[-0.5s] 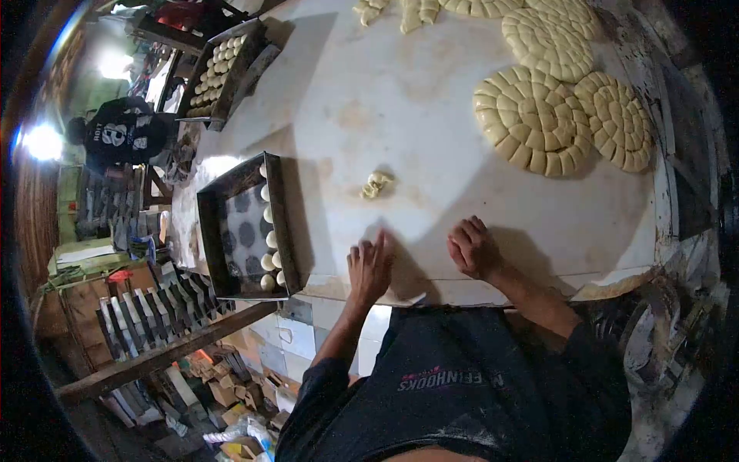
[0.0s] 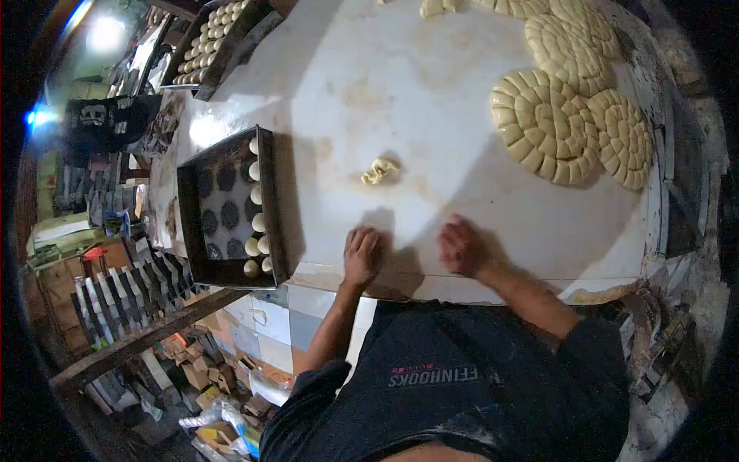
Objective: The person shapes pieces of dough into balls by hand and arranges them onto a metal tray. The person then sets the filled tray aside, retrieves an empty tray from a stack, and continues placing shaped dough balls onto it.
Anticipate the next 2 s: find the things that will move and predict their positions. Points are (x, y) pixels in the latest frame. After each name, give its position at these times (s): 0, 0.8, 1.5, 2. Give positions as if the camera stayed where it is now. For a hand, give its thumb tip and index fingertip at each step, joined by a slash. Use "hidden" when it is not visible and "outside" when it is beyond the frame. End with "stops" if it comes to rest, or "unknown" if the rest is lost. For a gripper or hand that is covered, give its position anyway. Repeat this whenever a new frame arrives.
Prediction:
round dough ball: hidden (217, 222) (222, 203) hidden
round dough ball: hidden (282, 214) (223, 183) hidden
left hand: (378, 235)/(375, 226) (240, 222)/(230, 211) (304, 136)/(292, 110) outside
right hand: (444, 236)/(447, 231) (302, 207)/(308, 197) (375, 175)/(380, 168) (534, 223)/(539, 221)

